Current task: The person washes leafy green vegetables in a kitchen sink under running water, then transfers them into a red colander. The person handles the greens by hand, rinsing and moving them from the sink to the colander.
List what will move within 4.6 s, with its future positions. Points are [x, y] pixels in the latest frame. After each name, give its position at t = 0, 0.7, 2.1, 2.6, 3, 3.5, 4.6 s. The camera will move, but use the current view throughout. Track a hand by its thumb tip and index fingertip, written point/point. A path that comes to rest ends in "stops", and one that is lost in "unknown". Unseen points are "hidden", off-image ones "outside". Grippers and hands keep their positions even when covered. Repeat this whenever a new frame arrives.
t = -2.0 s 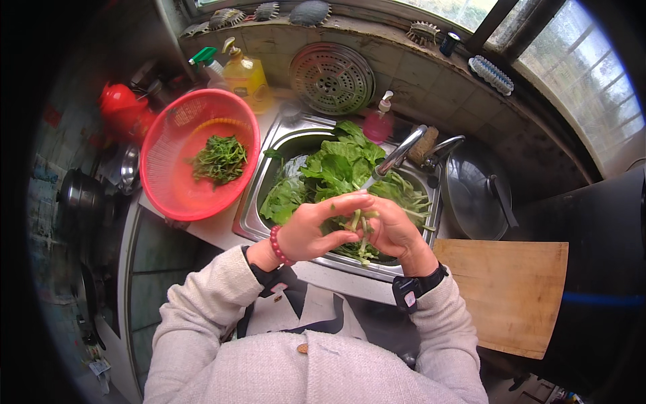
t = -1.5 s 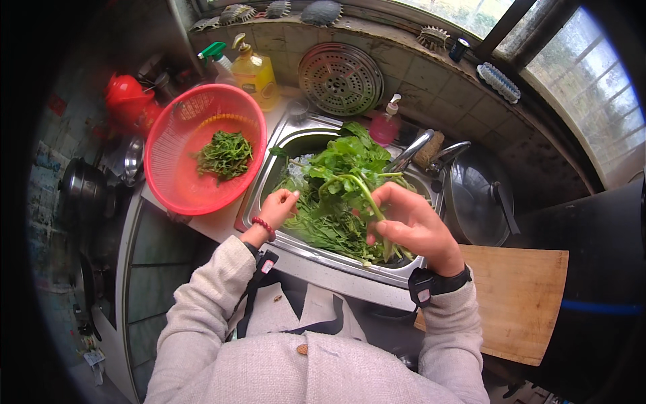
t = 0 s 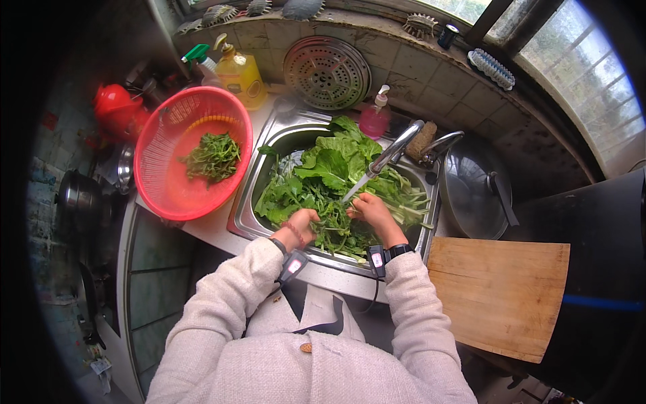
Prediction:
bunch of lobed leafy greens: [325, 207] [325, 214] [314, 212] [341, 201] [346, 203] [317, 198] [317, 172]
left hand: [318, 215]/[326, 212] [316, 223]/[322, 221] [315, 199]/[327, 207] [343, 182]/[352, 189] [354, 194]/[362, 200] [336, 211]/[344, 217] [286, 222]/[296, 221]
right hand: [353, 199]/[351, 203] [343, 223]/[352, 213] [326, 228]/[320, 214] [367, 217]/[370, 203] [352, 227]/[374, 193] [337, 225]/[331, 197] [338, 200]/[330, 174]

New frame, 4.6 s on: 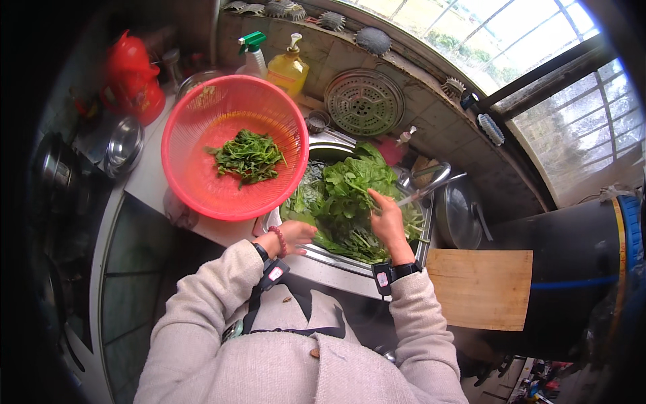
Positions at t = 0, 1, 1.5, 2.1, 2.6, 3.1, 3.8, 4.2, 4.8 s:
bunch of lobed leafy greens: [349, 189] [347, 102] [219, 153] stops
left hand: [313, 231]/[317, 231] [311, 227]/[314, 222] [295, 214]/[296, 208] [292, 220]/[293, 215] [324, 234]/[324, 221] [310, 241]/[309, 234] [315, 240]/[307, 213] [329, 237]/[338, 222] [312, 228]/[319, 213]
right hand: [373, 215]/[368, 193] [392, 132]/[395, 97] [270, 187]/[268, 159] [323, 190]/[327, 181] [345, 234]/[349, 222] [329, 239]/[331, 222] [345, 254]/[342, 236] [366, 244]/[363, 237] [365, 245]/[360, 235]

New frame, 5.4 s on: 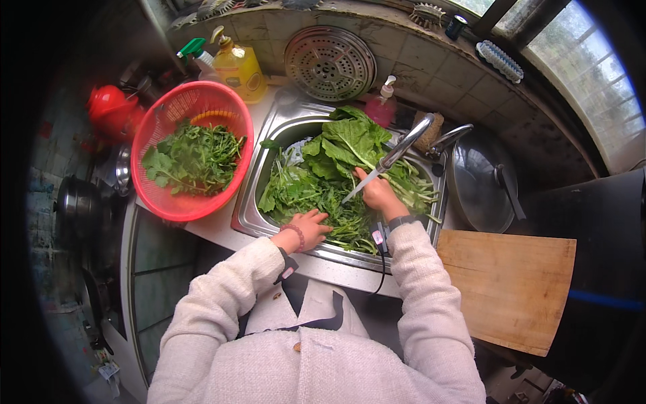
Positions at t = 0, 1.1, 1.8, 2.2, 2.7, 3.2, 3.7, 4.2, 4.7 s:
large broad green leaf: [343, 151] [331, 166] [331, 166] [331, 166] [331, 166] [332, 166] [335, 165] [328, 163] [328, 163]
left hand: [321, 241]/[331, 229] [313, 229]/[328, 221] [288, 205]/[299, 201] [316, 233]/[313, 201] [315, 238]/[313, 226] [311, 231]/[308, 208] [307, 225]/[308, 201] [303, 232]/[304, 218] [291, 221]/[287, 209]
right hand: [368, 186]/[356, 169] [348, 227]/[336, 222] [330, 223]/[316, 212] [330, 234]/[317, 218] [338, 231]/[321, 218] [344, 215]/[339, 202] [363, 203]/[368, 200] [326, 229]/[322, 226] [326, 230]/[305, 221]

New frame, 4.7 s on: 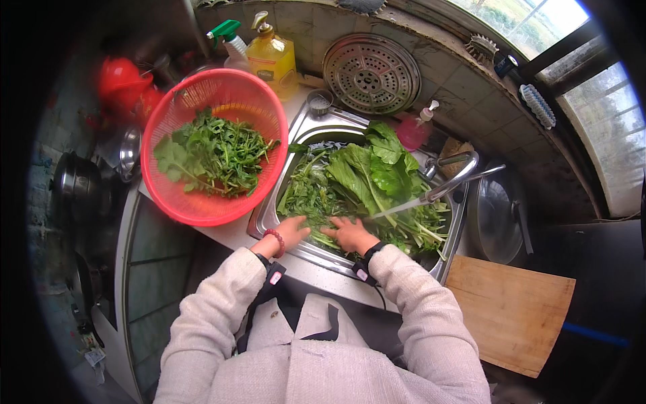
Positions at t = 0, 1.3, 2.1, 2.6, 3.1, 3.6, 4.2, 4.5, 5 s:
bunch of greens with pale stalks: hidden [318, 220] [309, 216] [310, 216] [306, 215] [310, 213] [310, 213] [304, 212] [291, 193]
left hand: [308, 231]/[303, 217] [309, 215]/[307, 219] [302, 210]/[300, 217] unknown
right hand: [341, 242]/[320, 230] [330, 234]/[325, 213] [331, 224]/[322, 214] [331, 237]/[325, 225] [310, 235]/[315, 220] [375, 225]/[366, 208] [329, 219]/[320, 201] [318, 239]/[310, 215] [344, 200]/[339, 187]

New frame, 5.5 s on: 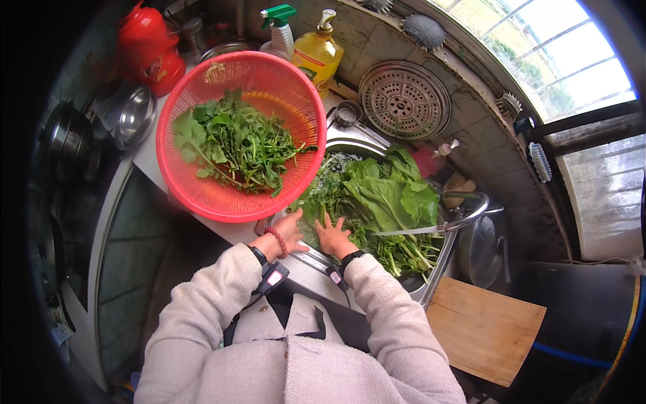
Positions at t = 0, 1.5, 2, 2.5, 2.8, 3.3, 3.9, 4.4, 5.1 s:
bunch of greens with pale stalks: [319, 210] [322, 212] [371, 209] [393, 204] [393, 203] [380, 196] [375, 121] [230, 148] [242, 148]
right hand: [328, 239]/[321, 218] [338, 230]/[332, 219] [404, 225]/[399, 205] [436, 222]/[429, 197] [435, 220]/[427, 194] [424, 217]/[416, 188] [428, 159]/[418, 116] [263, 183]/[237, 163] [358, 246]/[355, 234]

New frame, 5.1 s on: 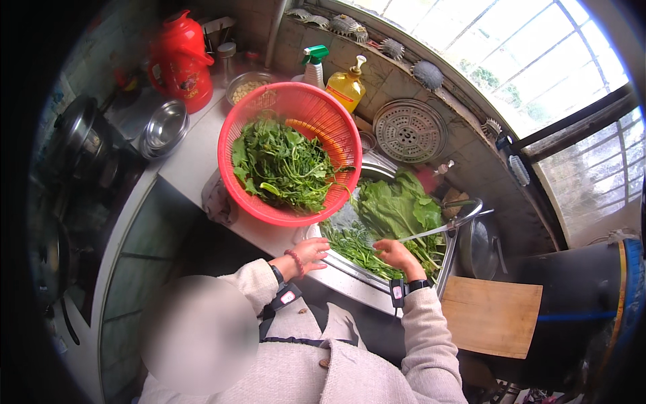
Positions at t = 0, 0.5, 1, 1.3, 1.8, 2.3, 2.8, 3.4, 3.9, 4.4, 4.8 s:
handful of thin-stemmed greens: [355, 247] [342, 239] [348, 231] [359, 228] [347, 231] [343, 237] [340, 242] [357, 249] [373, 241] [402, 227] [402, 227]
leafy sprig with pale stem: hidden hidden hidden hidden hidden [332, 188] [352, 201] [356, 243] hidden hidden hidden
small light green leaf: hidden hidden hidden hidden hidden hidden hidden [328, 215] [325, 221] [368, 231] [349, 203]
left hand: [328, 245]/[327, 239] [318, 236]/[314, 236] [326, 230]/[318, 231] [337, 228]/[326, 231] [334, 226]/[324, 233] [331, 240]/[320, 240] [327, 240]/[323, 242] [337, 238]/[329, 242] [328, 240]/[324, 240] [333, 241]/[334, 242] [332, 243]/[330, 243]
right hand: [378, 254]/[373, 244] [351, 254]/[343, 239] [359, 247]/[359, 234] [370, 235]/[374, 217] [344, 253]/[340, 236] [329, 190]/[336, 188] [353, 203]/[355, 198] [375, 267]/[374, 252] [333, 210]/[329, 204] [389, 233]/[390, 227] [352, 222]/[358, 208]

